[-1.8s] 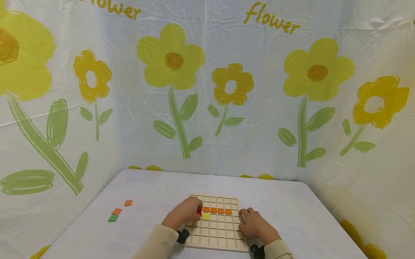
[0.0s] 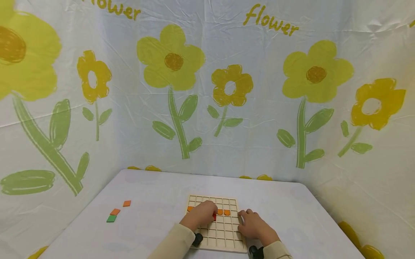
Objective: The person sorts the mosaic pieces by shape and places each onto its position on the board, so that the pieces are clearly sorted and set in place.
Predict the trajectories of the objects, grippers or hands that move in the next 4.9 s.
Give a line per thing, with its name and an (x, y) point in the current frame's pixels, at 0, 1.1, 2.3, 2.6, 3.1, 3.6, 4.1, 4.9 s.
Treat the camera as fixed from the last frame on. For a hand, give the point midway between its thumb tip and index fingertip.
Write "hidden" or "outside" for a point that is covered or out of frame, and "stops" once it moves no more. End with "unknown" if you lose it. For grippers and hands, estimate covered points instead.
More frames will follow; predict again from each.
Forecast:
left hand: (215, 219) (213, 219) (183, 214) (174, 212) (161, 211) (144, 210) (130, 209) (119, 210)

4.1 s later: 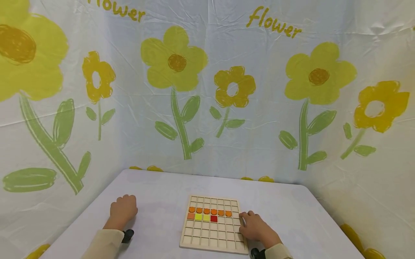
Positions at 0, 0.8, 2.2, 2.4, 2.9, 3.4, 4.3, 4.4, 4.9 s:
orange square tile: hidden hidden hidden hidden hidden hidden hidden (180, 199) (190, 201)
left hand: (132, 209) (122, 209) (125, 208) (128, 206) (138, 203) (149, 203) (178, 205) (180, 205) (192, 207)

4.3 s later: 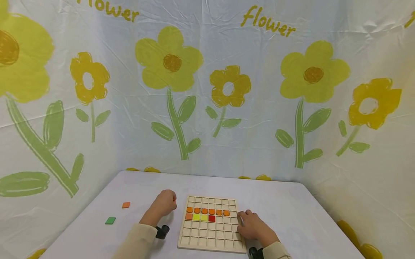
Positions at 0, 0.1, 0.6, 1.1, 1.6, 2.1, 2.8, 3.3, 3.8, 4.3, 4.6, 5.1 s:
orange square tile: hidden (177, 199) (188, 202) (199, 204) (207, 208) (215, 212) (221, 214) (221, 214) (221, 215) (221, 217) (221, 218) (220, 220)
left hand: (175, 206) (178, 206) (189, 207) (200, 209) (209, 214) (217, 217) (222, 219) (224, 221) (223, 222) (221, 224) (221, 224) (217, 224)

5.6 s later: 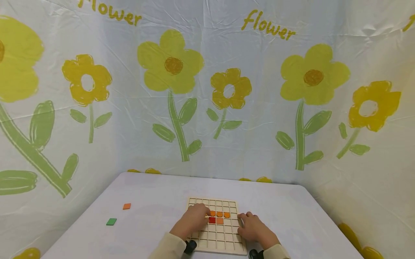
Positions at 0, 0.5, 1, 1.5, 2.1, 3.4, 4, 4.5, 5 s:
green square tile: (112, 222) (112, 222) (112, 222) (112, 222) (112, 222) (112, 222) (113, 219) (120, 216) (133, 212)
left hand: (210, 220) (197, 217) (181, 216) (163, 216) (145, 216) (110, 224) (110, 225) (122, 220) (134, 215)

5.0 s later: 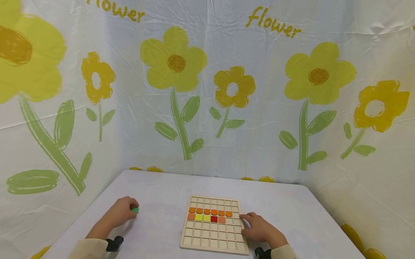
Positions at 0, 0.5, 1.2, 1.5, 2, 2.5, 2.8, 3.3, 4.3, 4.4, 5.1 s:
green square tile: (135, 210) (148, 209) (170, 208) (179, 210) (193, 211) (203, 213) (210, 214) (220, 217) (229, 220) stops
left hand: (136, 213) (149, 212) (171, 211) (181, 212) (196, 214) (205, 216) (212, 217) (223, 219) (231, 222) stops

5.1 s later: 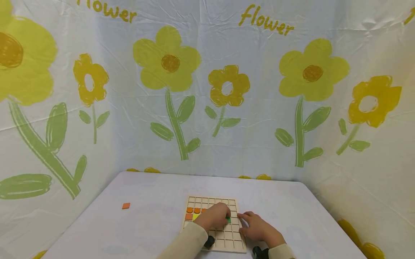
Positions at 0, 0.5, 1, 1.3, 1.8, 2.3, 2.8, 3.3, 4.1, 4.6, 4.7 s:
left hand: (229, 223) (226, 220) (212, 215) (203, 213) (189, 209) (172, 207) (156, 206) (142, 206) (129, 205) (127, 207) (127, 207)

